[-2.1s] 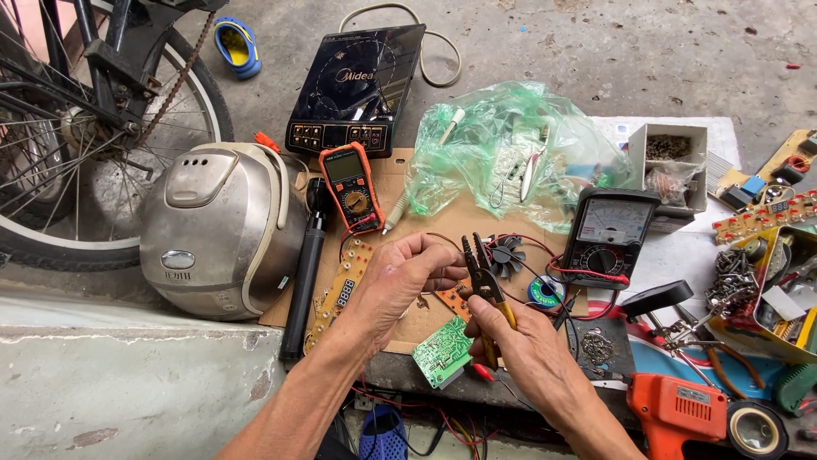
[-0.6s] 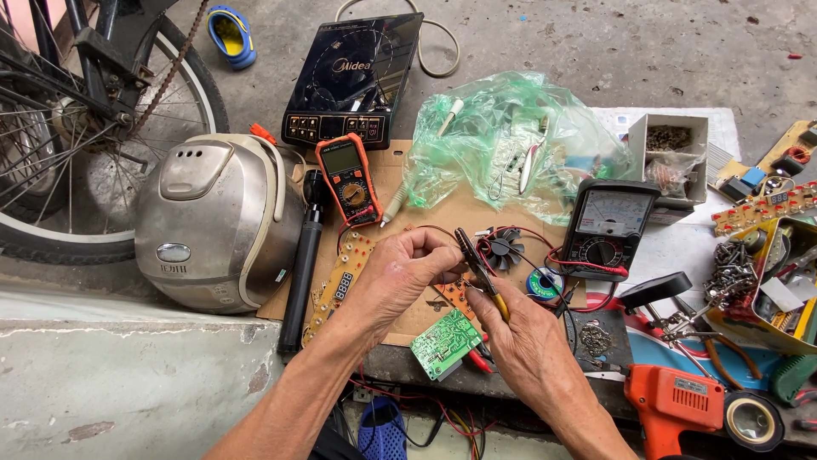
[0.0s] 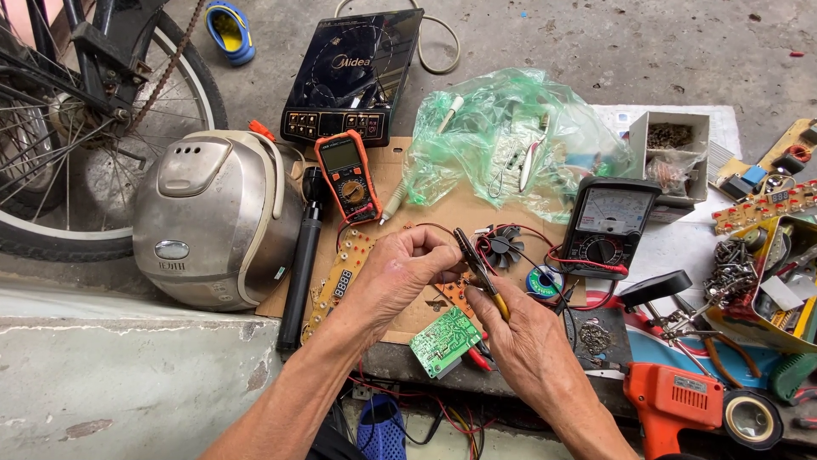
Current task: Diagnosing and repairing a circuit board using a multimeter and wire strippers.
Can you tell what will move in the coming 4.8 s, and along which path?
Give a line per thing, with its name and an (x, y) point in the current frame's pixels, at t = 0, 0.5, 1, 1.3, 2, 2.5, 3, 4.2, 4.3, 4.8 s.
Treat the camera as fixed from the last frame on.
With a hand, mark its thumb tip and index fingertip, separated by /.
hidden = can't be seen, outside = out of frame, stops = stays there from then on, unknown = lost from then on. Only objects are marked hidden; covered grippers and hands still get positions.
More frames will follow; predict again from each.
yellow-handled wire strippers: (480, 273) (482, 274) (489, 274) (490, 275) (495, 275) (497, 276) (513, 279) (595, 267) (603, 264) (602, 255)
thin black wire: (460, 256) (462, 256) (469, 257) (472, 259) (478, 263) (481, 265) (499, 271) (532, 273) (534, 278) (529, 282)
left hand: (455, 258)/(456, 258) (457, 258)/(460, 260) (464, 259)/(464, 260) (467, 261)/(468, 263) (473, 267)/(474, 268) (476, 268)/(476, 268) (494, 271)/(495, 274) (524, 283)/(520, 287) (525, 288)/(520, 291) (523, 292)/(515, 291)
right hand: (473, 296)/(470, 292) (476, 299)/(472, 289) (482, 296)/(473, 307) (483, 295)/(475, 299) (486, 294)/(481, 306) (487, 294)/(481, 312) (507, 300)/(502, 328) (550, 294)/(546, 270) (552, 293)/(550, 261) (544, 293)/(551, 257)

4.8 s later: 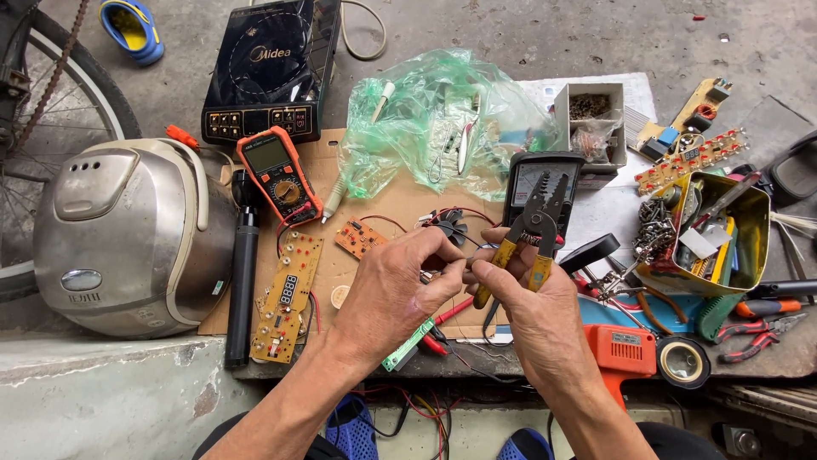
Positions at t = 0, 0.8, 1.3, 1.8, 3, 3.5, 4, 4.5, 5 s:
left hand: (461, 272)/(453, 271) (454, 278)/(447, 280) (450, 276)/(440, 277) (454, 280)/(445, 276) (451, 287)/(449, 278) (456, 286)/(448, 277) (452, 287)/(447, 279) stops
right hand: (483, 270)/(488, 233) (479, 274)/(481, 236) (477, 270)/(479, 235) (474, 272)/(478, 238) (477, 277)/(480, 244) stops

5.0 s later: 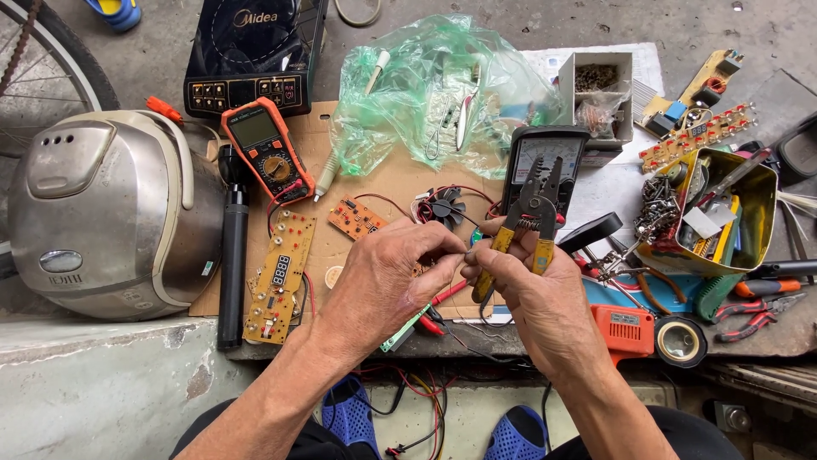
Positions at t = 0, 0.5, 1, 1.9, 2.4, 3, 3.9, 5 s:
yellow-handled wire strippers: (531, 213) (532, 209) (531, 212) (465, 237) (464, 238) (462, 241) (466, 239) (457, 239)
thin black wire: (466, 254) (469, 256) (466, 253) (448, 224) (445, 226) (442, 227) (428, 207) (421, 216)
left hand: (453, 264)/(457, 259) (457, 266)/(459, 259) (455, 261)/(455, 257) (442, 231)/(445, 229) (438, 235)/(438, 238) (435, 236)/(434, 240) (421, 217)/(428, 209) (419, 227)/(425, 215)
right hand: (487, 254)/(486, 225) (486, 258)/(485, 226) (482, 260)/(484, 225) (464, 271)/(448, 260) (462, 275)/(448, 247) (462, 275)/(454, 242) (469, 273)/(478, 229) (459, 268)/(471, 223)

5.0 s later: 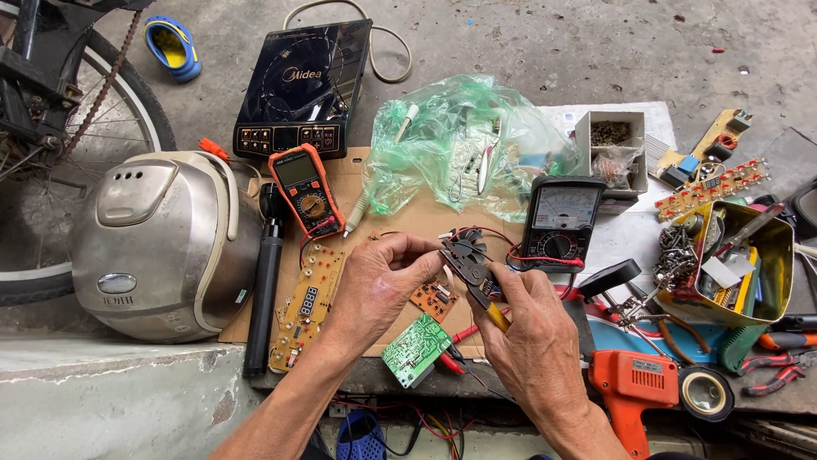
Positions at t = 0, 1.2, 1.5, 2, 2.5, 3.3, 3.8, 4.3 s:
yellow-handled wire strippers: (475, 277) (473, 275) (474, 272) (475, 273) (474, 272) (610, 216) (527, 254) (519, 255)
thin black wire: (442, 254) (441, 255) (442, 255) (444, 251) (443, 252) (452, 275) (466, 281) (461, 286)
left hand: (439, 265)/(445, 254) (438, 267)/(444, 257) (442, 268)/(442, 255) (440, 260)/(445, 255) (439, 261)/(446, 257) (447, 286)/(455, 293) (452, 293)/(454, 286) (451, 297)/(450, 290)
right hand: (476, 304)/(488, 262) (496, 304)/(498, 266) (497, 305)/(498, 263) (491, 306)/(499, 264) (488, 308)/(498, 263) (581, 235)/(571, 241) (482, 289)/(484, 262) (470, 295)/(475, 263)

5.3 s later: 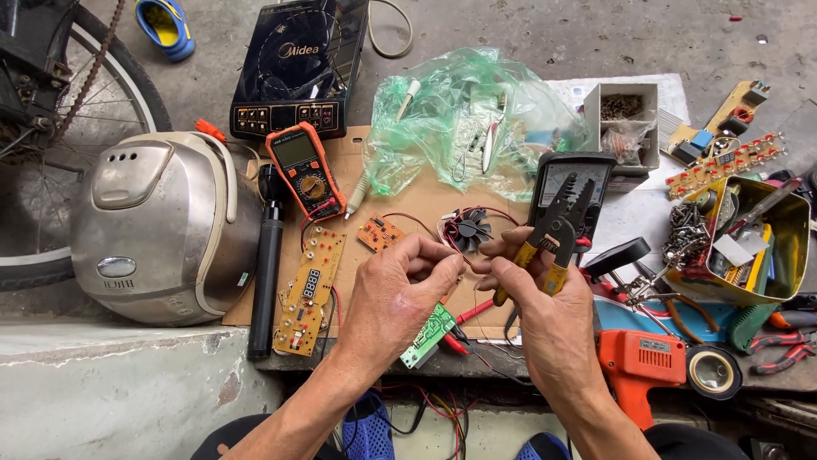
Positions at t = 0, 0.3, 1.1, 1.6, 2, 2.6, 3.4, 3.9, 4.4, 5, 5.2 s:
yellow-handled wire strippers: (554, 234) (545, 234) (535, 240) (535, 237) (534, 237) (562, 232) (498, 276) (703, 371) outside (552, 421) (542, 409)
thin black wire: (467, 261) (465, 259) (464, 259) (463, 258) (463, 258) (462, 255) (452, 247) (445, 288) outside (519, 398) (507, 379)
left hand: (456, 269)/(455, 268) (452, 266)/(452, 268) (452, 265)/(452, 268) (448, 260)/(453, 266) (449, 261)/(453, 268) (447, 256)/(456, 263) (440, 251)/(446, 246) (433, 303)/(447, 292) outside (513, 412)/(515, 399) (488, 389)/(494, 378)
right hand: (502, 267)/(507, 233) (492, 270)/(493, 239) (487, 274)/(487, 240) (489, 270)/(489, 237) (490, 270)/(489, 238) (511, 259)/(514, 234) (482, 290)/(491, 267) (684, 400)/(659, 372) outside (547, 454)/(572, 412) (526, 428)/(545, 399)

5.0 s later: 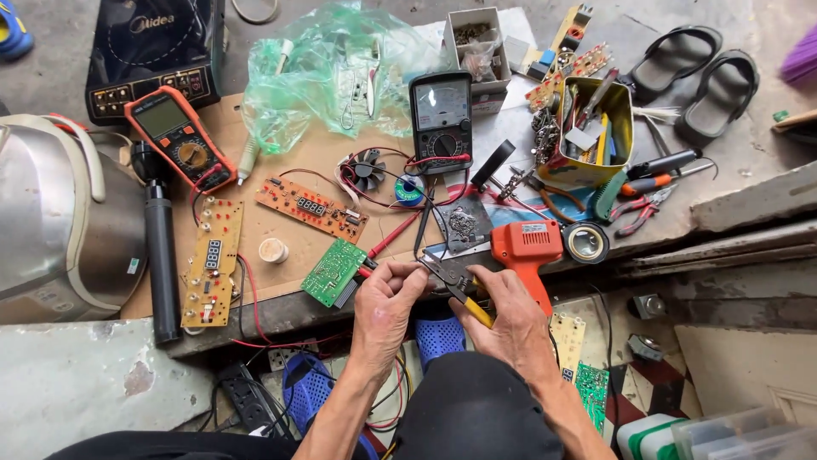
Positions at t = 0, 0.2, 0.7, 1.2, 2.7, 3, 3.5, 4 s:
yellow-handled wire strippers: (457, 284) (452, 287) (440, 287) (441, 295) stops
thin black wire: (425, 267) (416, 261) (404, 270) (404, 280) stops
left hand: (422, 277)/(424, 271) (401, 271)/(406, 266) (402, 280)/(406, 278) (405, 290)/(403, 283) stops
right hand: (458, 311)/(470, 270) (441, 302)/(455, 281) (440, 314)/(448, 275) (444, 325)/(448, 282) (448, 327)/(451, 283) (452, 327)/(451, 283) (455, 327)/(455, 282) (467, 315)/(459, 282)

